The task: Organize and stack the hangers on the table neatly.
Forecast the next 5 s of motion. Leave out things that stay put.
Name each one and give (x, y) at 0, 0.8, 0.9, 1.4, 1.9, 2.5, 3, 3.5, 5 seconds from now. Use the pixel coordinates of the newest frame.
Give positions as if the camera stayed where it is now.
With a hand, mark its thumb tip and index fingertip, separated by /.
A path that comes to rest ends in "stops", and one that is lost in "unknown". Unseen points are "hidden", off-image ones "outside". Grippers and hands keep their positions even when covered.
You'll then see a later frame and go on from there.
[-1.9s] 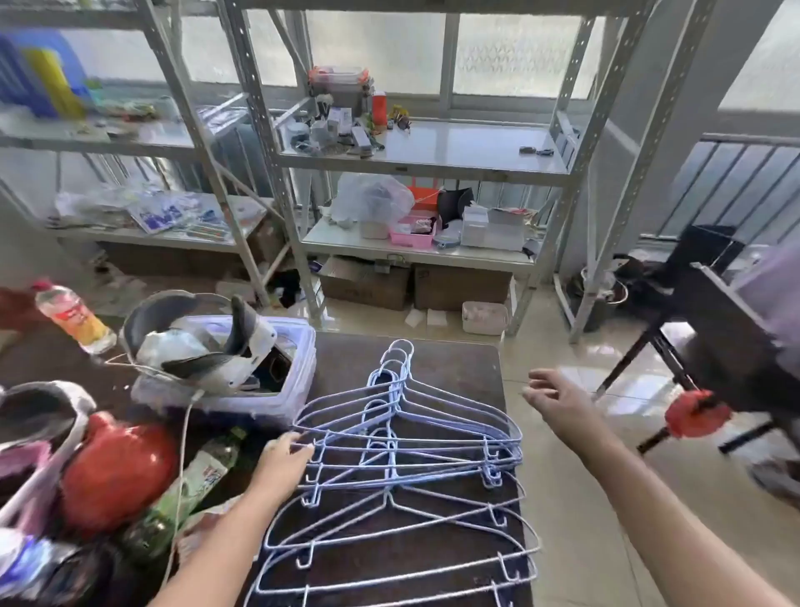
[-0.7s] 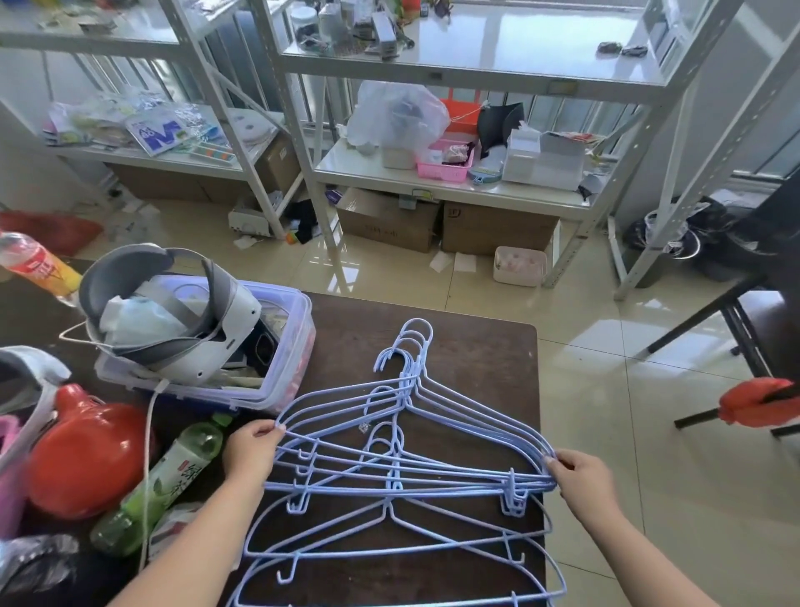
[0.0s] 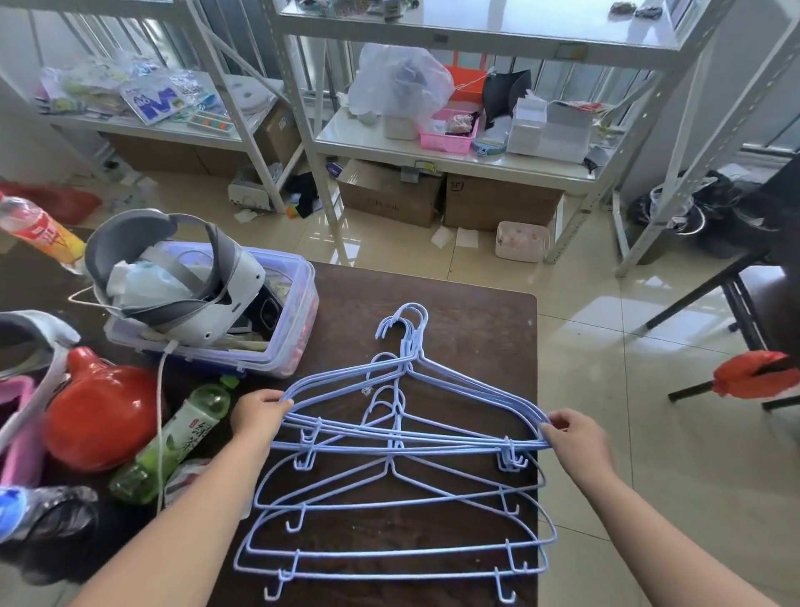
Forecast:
left hand: (293, 404)/(286, 399) (270, 412)/(276, 416) (273, 413)/(279, 417) (283, 412)/(287, 417) (265, 410)/(267, 411) (274, 427)/(273, 433) (273, 428)/(272, 438) (272, 430)/(273, 440) (279, 436)/(280, 438)

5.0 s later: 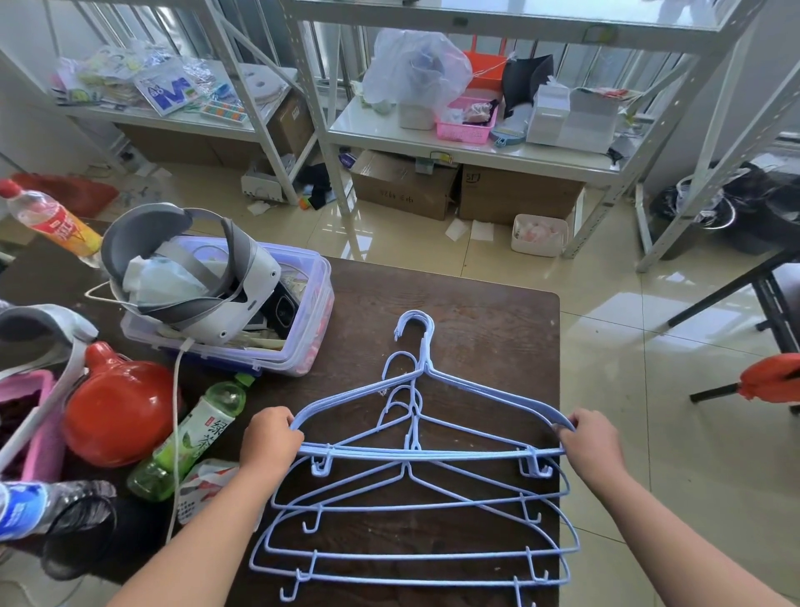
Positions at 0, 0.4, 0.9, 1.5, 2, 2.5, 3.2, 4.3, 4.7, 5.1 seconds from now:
bunch of light blue hangers: (426, 409) (425, 408) (426, 410) (428, 414) (426, 436) (426, 430) (418, 406) (421, 411) (418, 452) (417, 463)
left hand: (294, 436)/(295, 438) (288, 429)/(284, 446) (280, 419)/(281, 433) (282, 410)/(282, 420) (278, 441)/(289, 441) (276, 435)/(280, 453) (291, 419)/(296, 429) (288, 425)/(291, 434) (276, 462)/(275, 476) (283, 472)/(282, 481)
right hand: (559, 426)/(564, 438) (571, 425)/(569, 436) (566, 428)/(566, 442) (580, 449)/(578, 456) (577, 469)/(576, 478) (574, 461)/(570, 478) (550, 420)/(548, 421) (551, 423)/(549, 427) (561, 462)/(552, 466) (558, 471)/(555, 482)

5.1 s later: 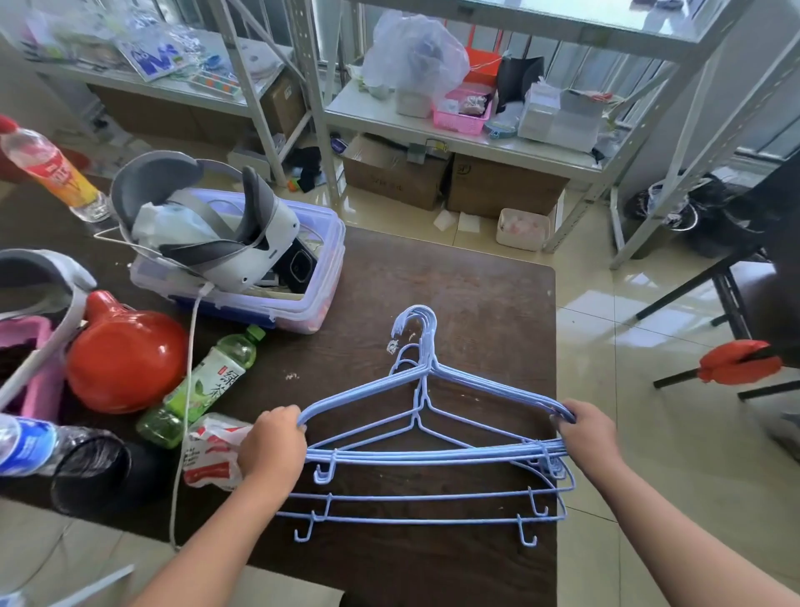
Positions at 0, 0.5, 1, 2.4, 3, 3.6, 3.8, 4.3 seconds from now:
bunch of light blue hangers: (429, 412) (425, 409) (426, 407) (439, 457) (426, 465) (423, 466) (429, 467) (418, 495)
left hand: (297, 419)/(296, 428) (299, 420)/(300, 425) (301, 428)/(301, 419) (299, 443)/(306, 445) (291, 460)/(300, 465) (286, 470)/(299, 471) (282, 467)/(300, 467) (267, 504)/(279, 506)
right hand: (556, 421)/(555, 428) (547, 410)/(546, 409) (546, 405)/(551, 410) (570, 479)/(584, 504) (555, 476)/(559, 495) (570, 491)/(557, 498) (586, 498)/(574, 507) (571, 521)/(570, 526)

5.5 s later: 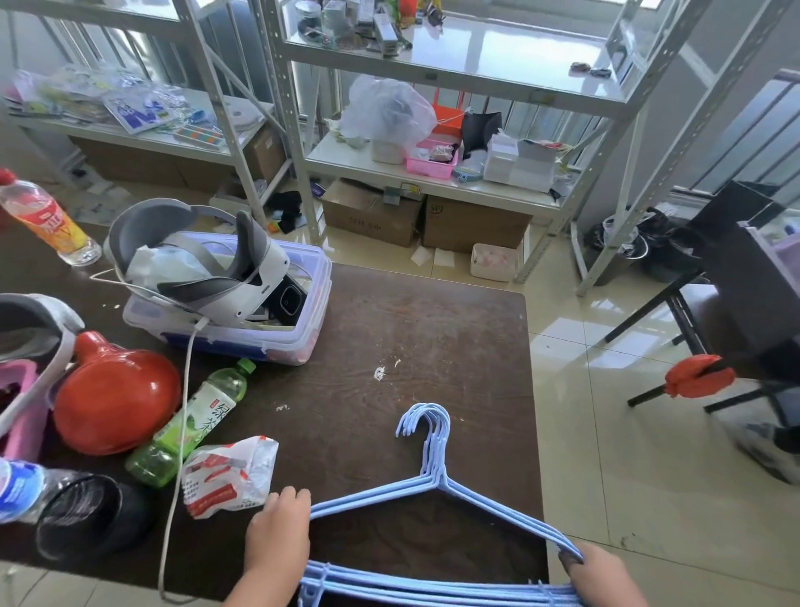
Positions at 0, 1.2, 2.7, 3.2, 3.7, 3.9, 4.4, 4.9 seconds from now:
bunch of light blue hangers: (435, 534) (428, 529) (421, 478) (422, 481) (423, 484) (423, 484) (425, 486) (427, 490)
left hand: (304, 514)/(314, 500) (412, 482)/(418, 476) (307, 469)/(307, 458) (288, 467)/(294, 471) (291, 475)/(299, 466) (297, 474)/(302, 463) (301, 481)/(301, 468) (307, 481)/(308, 469)
right hand: (562, 552)/(564, 563) (443, 488)/(437, 482) (538, 509)/(549, 506) (561, 522)/(556, 534) (564, 533)/(552, 539) (563, 535)/(551, 540) (547, 508)/(546, 511) (561, 516)/(548, 519)

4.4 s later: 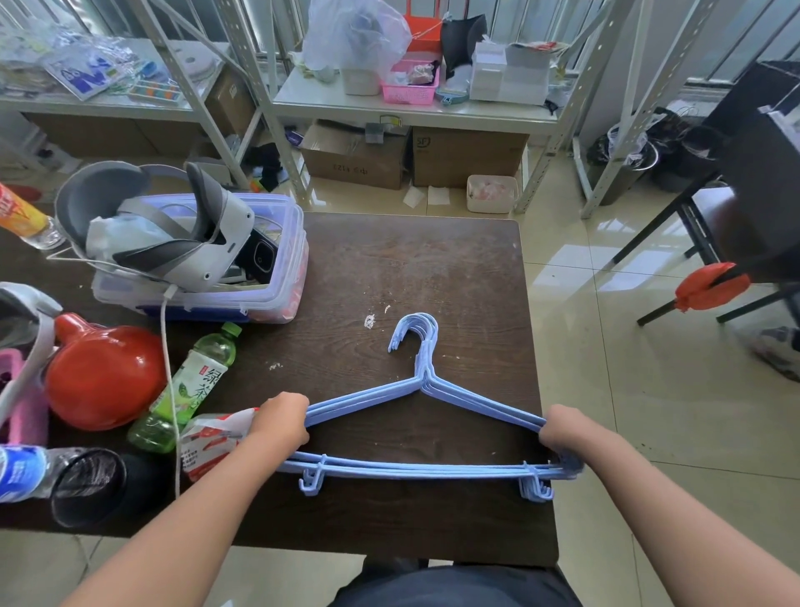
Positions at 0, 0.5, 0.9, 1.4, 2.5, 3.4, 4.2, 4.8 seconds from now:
bunch of light blue hangers: (425, 424) (427, 428) (424, 403) (421, 429) (426, 407) (429, 428) stops
left hand: (302, 433)/(301, 420) (308, 432)/(308, 421) (288, 400)/(312, 383) (283, 438)/(295, 406) (289, 412)/(308, 395) (305, 432)/(302, 417) (299, 430)/(299, 418) (294, 439)/(287, 430)
right hand: (548, 432)/(548, 434) (562, 438)/(549, 442) (555, 421)/(541, 405) (554, 450)/(542, 420) (560, 425)/(544, 399) (561, 441)/(550, 441) (551, 434)/(545, 418) (557, 457)/(548, 454)

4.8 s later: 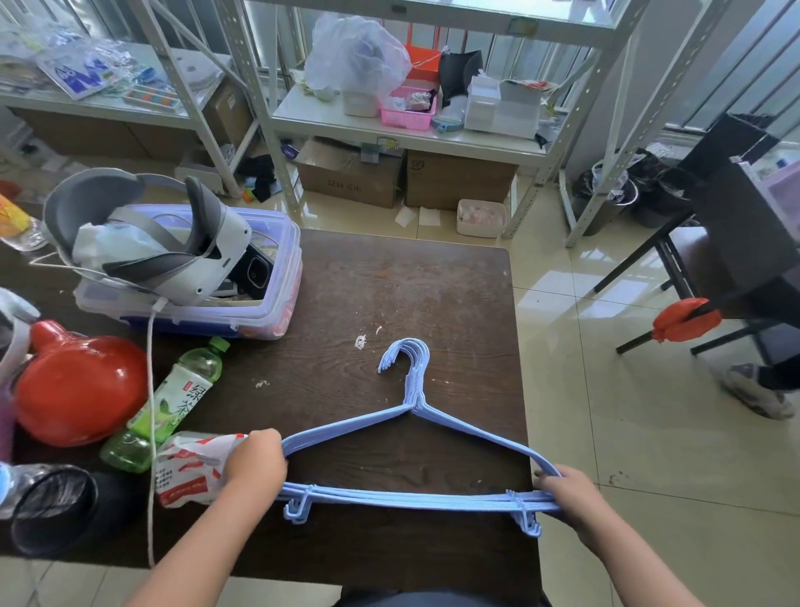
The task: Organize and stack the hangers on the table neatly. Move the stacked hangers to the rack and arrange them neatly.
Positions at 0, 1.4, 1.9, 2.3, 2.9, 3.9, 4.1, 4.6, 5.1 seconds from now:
bunch of light blue hangers: (414, 453) (502, 457) (678, 382) (717, 288) (614, 124) outside outside outside outside
left hand: (277, 462)/(270, 452) (347, 478)/(360, 471) (500, 426)/(519, 422) (551, 311)/(565, 325) (500, 151)/(511, 157) outside outside outside outside
right hand: (542, 487)/(533, 483) (643, 481)/(647, 484) outside outside (734, 119)/(720, 132) outside outside outside outside

